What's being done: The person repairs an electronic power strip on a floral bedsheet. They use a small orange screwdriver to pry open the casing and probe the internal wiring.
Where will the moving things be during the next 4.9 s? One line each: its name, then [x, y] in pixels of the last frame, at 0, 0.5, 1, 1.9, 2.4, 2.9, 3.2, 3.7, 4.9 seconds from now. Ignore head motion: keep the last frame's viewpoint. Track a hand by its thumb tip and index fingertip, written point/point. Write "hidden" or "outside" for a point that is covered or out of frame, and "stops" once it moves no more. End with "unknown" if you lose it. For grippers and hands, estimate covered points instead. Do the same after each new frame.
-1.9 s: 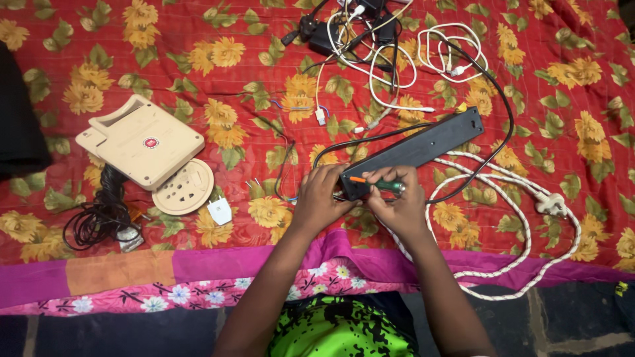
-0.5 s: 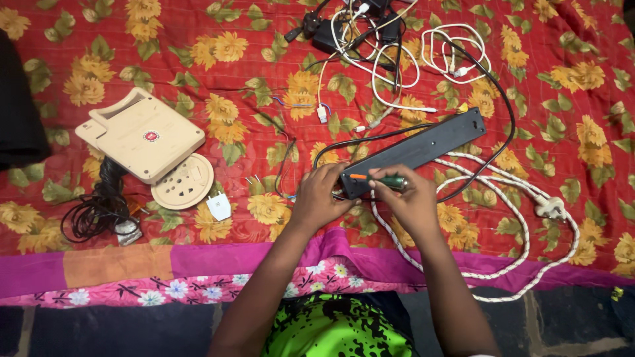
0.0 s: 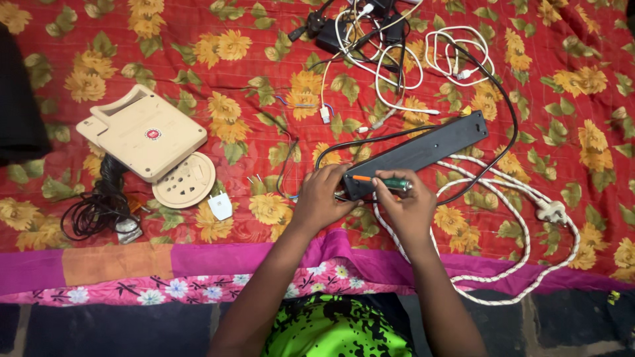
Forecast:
orange and green screwdriver: [380, 181] [377, 179] [368, 179] [377, 185] [372, 181] [364, 178] [368, 178] [374, 180] hidden
right hand: [376, 182]/[383, 176] [372, 181]/[379, 171] [365, 186]/[364, 177] [379, 194]/[378, 181] [377, 187]/[372, 183] [364, 188]/[363, 184] [373, 196]/[371, 189] [385, 196]/[371, 176] [359, 193]/[356, 185]

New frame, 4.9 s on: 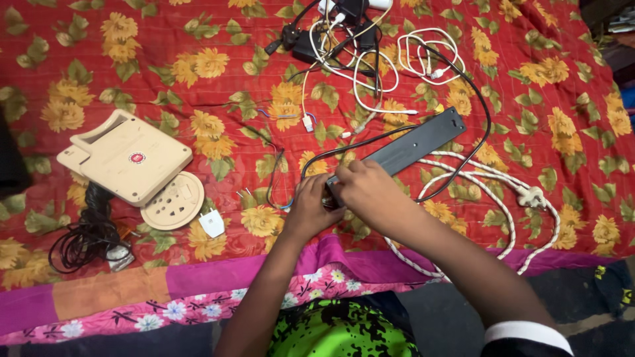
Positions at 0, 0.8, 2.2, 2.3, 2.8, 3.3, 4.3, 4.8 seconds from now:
orange and green screwdriver: hidden [375, 201] [356, 189] [357, 190] [362, 197] [359, 208] [356, 206] [353, 197]
right hand: [347, 197]/[343, 191] [376, 215]/[381, 200] [350, 201]/[344, 193] [349, 205]/[341, 196] [377, 215]/[365, 199] [362, 217]/[366, 206] [354, 213]/[356, 199] [356, 211]/[347, 201]

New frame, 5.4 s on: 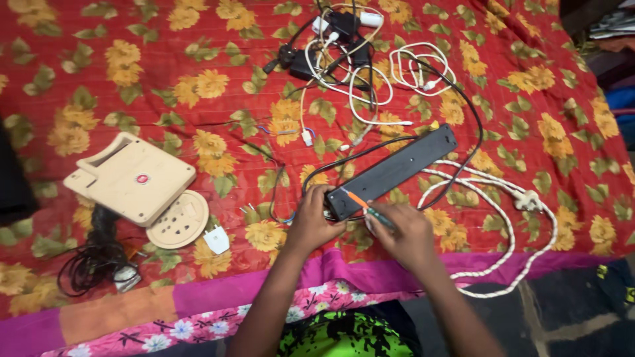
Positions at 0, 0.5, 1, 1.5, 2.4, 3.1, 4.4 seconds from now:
orange and green screwdriver: [367, 207] [359, 218] [359, 207] [351, 200] [363, 213] [354, 207] [366, 212]
right hand: [368, 221]/[371, 208] [359, 226]/[361, 213] [355, 208]/[364, 206] [358, 216]/[356, 210] [361, 221]/[364, 210] [355, 213]/[359, 209] [367, 221]/[367, 207]

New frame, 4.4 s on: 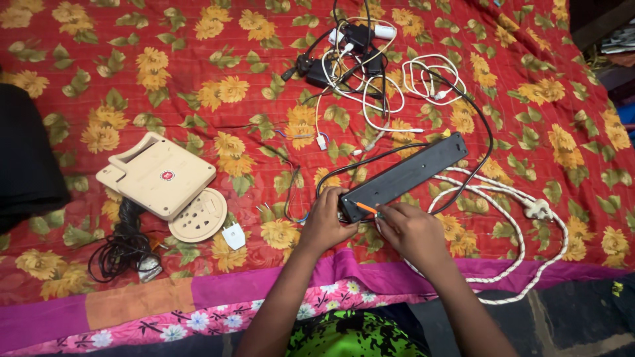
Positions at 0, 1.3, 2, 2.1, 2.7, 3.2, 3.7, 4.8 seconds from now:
orange and green screwdriver: [377, 212] [373, 207] [382, 195] [382, 193] [376, 207] stops
right hand: [378, 222]/[378, 207] [383, 219]/[374, 205] [383, 204]/[379, 196] [391, 200]/[385, 190] [380, 216]/[377, 204] [382, 220]/[377, 205] stops

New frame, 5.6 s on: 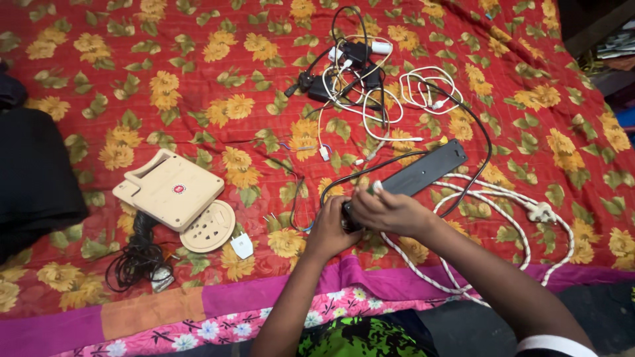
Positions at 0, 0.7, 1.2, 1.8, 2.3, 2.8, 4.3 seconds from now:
orange and green screwdriver: [369, 196] [380, 205] [380, 218] [376, 217] [376, 217] [372, 206] [376, 209]
right hand: [365, 202]/[356, 197] [385, 215]/[381, 200] [381, 228]/[380, 213] [378, 226]/[376, 214] [377, 227]/[376, 215] [381, 213]/[375, 208] [379, 217]/[376, 203]

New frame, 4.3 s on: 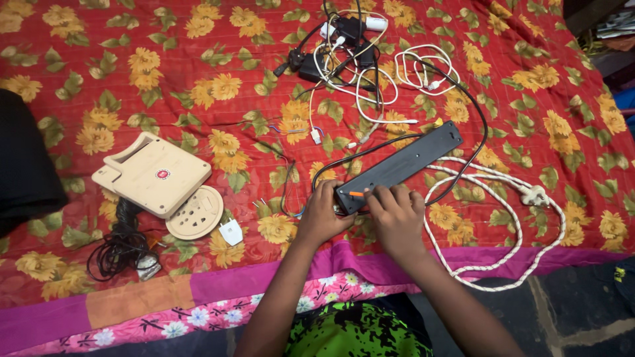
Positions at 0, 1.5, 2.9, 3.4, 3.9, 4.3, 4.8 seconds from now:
black power strip: [399, 167] [399, 163] [403, 165] [403, 165] [401, 171] [386, 179] [360, 198]
orange and green screwdriver: [370, 195] [364, 204] [372, 202] [401, 204] [400, 200] [411, 211] [415, 215]
left hand: [355, 214]/[339, 181] [356, 211]/[338, 179] [247, 200]/[246, 198] [331, 206]/[302, 176] [367, 213]/[347, 181] [348, 219]/[327, 184] [331, 235]/[314, 196]
right hand: [374, 203]/[370, 189] [375, 225]/[368, 201] [376, 215]/[376, 200] [398, 213]/[404, 196] [389, 203]/[390, 197] [403, 206]/[405, 196] [412, 234]/[422, 203]

